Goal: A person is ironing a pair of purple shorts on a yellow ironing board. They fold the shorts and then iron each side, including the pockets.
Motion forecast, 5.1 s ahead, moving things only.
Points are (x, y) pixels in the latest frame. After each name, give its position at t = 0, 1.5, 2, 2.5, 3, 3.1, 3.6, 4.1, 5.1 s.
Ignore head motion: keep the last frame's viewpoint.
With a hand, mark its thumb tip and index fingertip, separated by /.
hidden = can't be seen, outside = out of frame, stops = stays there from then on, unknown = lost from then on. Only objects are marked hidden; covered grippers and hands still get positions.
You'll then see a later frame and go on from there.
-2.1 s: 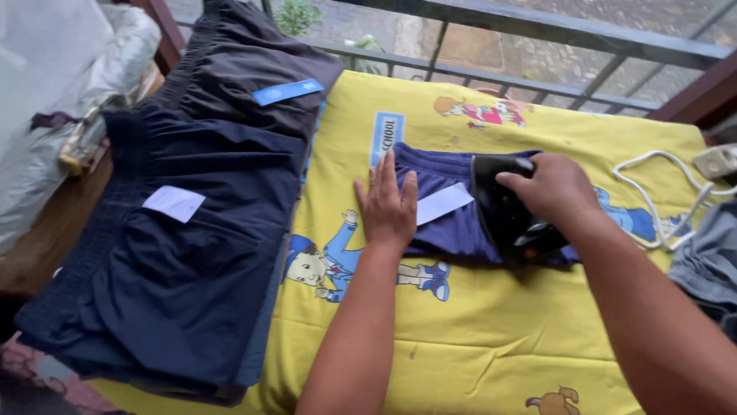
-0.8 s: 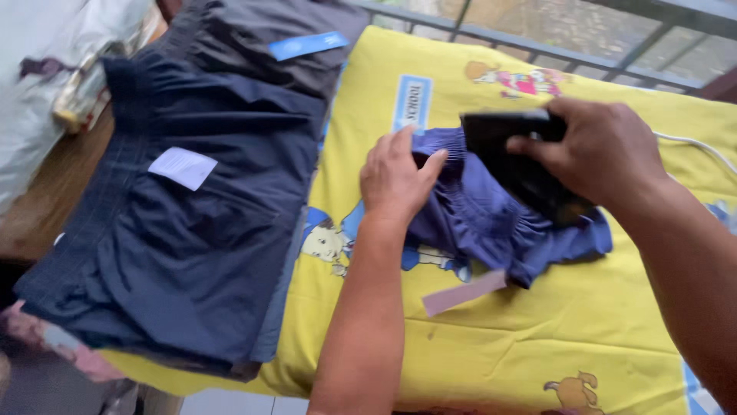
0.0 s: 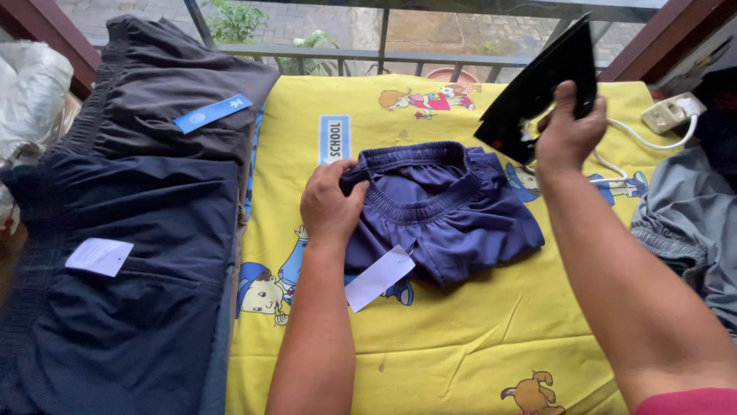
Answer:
purple shorts: (443, 217) (437, 206) (442, 197) (440, 195) (439, 192) (441, 190) (441, 190) (440, 191) (431, 194)
black clothes iron: (541, 98) (569, 126) stops
left hand: (364, 184)/(356, 164) (353, 143)/(333, 128) (435, 205)/(410, 186) (419, 175)/(416, 175) (413, 169)/(417, 160) (427, 175)/(420, 168) (428, 146)/(422, 145) (423, 146)/(419, 147) (424, 204)/(408, 171)
right hand: (569, 79)/(572, 104) (446, 178)/(445, 149) (448, 216)/(447, 202) (446, 225)/(416, 207) (443, 218)/(423, 198) (440, 222)/(429, 209) (440, 240)/(417, 215) (439, 250)/(420, 232) (470, 191)/(484, 161)

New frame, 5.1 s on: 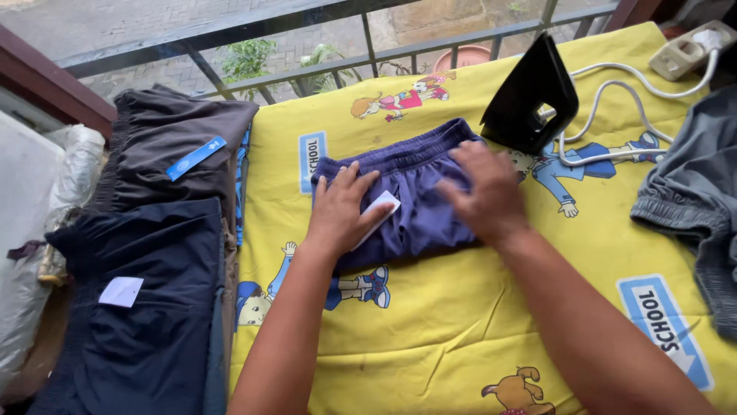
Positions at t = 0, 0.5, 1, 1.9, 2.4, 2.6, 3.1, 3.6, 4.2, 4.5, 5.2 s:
black clothes iron: (533, 98) (524, 87) (438, 180) (426, 242) (370, 233) (352, 250) (415, 242) (472, 177) (569, 86) (580, 113) (561, 115)
left hand: (392, 205)/(377, 174) (404, 230)/(377, 180) (399, 223)/(373, 179) (368, 231)/(351, 211) (316, 182)/(316, 170) (282, 176)/(305, 170) (344, 213)/(325, 181) (359, 238)/(335, 185) (335, 206)/(308, 184) (380, 226)/(363, 188) (376, 212)/(367, 194)
right hand: (440, 184)/(449, 152) (535, 101)/(556, 102) (430, 158)/(434, 130) (419, 237)/(425, 204) (357, 213)/(367, 186) (342, 240)/(344, 212) (412, 241)/(417, 208) (454, 151)/(484, 135) (600, 71)/(609, 83) (579, 138)/(606, 145) (480, 201)/(506, 196)

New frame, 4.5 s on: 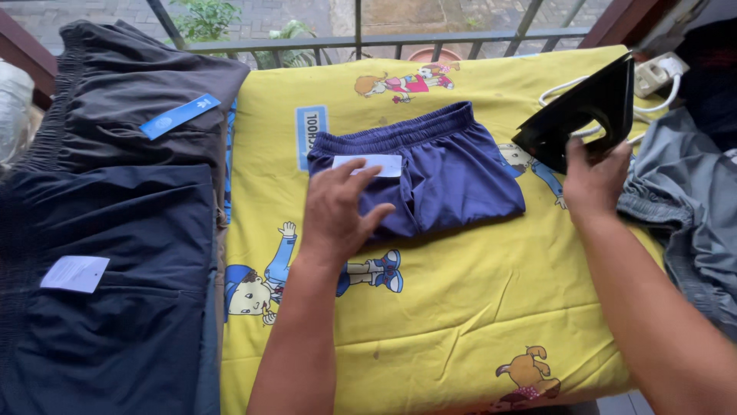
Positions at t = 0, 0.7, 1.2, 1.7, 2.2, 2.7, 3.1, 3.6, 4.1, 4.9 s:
purple shorts: (415, 175) (415, 172) (364, 178) (397, 176) (410, 157) (398, 188) (375, 172) stops
black clothes iron: (582, 115) (574, 113) (574, 113) (574, 113) (574, 113) (574, 113) (574, 113) (574, 113) (571, 107) (441, 135)
left hand: (393, 208)/(379, 166) (389, 193)/(379, 174) (344, 169)/(356, 167) (340, 171)/(363, 162) (321, 161)/(348, 152) (350, 181)/(329, 173) (306, 171)/(243, 146) (392, 215)/(349, 158) (416, 224)/(370, 159) (386, 201)/(337, 158)
right hand: (577, 138)/(598, 148) (488, 190)/(507, 188) (339, 262)/(347, 234) (440, 176)/(416, 174) (486, 117)/(506, 112) (454, 140)/(478, 125) (427, 94)/(455, 65) (423, 142)/(434, 104) (576, 115)/(580, 120) (413, 104)/(444, 94)

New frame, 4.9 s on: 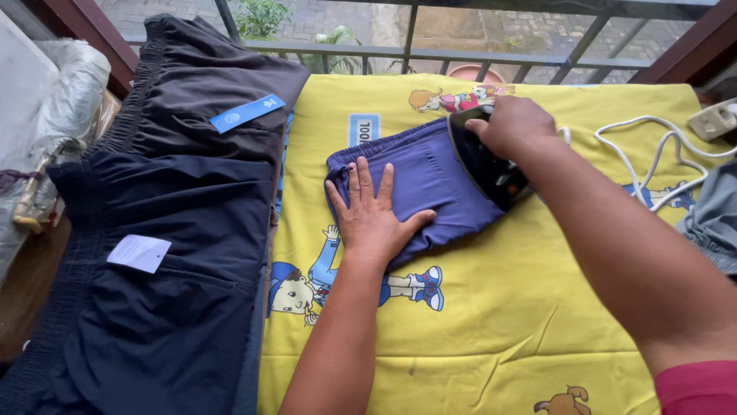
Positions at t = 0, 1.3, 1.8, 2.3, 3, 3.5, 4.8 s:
purple shorts: (426, 184) (426, 184) (426, 184) (426, 184) (433, 188) (425, 188) (384, 185)
black clothes iron: (493, 156) (389, 205) (476, 149) (566, 167) (586, 129) stops
left hand: (435, 215)/(389, 168) (326, 156)/(315, 122) (418, 211)/(386, 166) (407, 200)/(382, 164) (356, 173)/(342, 153) (406, 172)/(391, 165) (338, 169)/(360, 161)
right hand: (468, 122)/(499, 115) (370, 193)/(402, 178) (459, 119)/(489, 111) (544, 119)/(579, 130) (580, 164)/(592, 174) (473, 159)/(479, 154) (430, 146)/(409, 152)

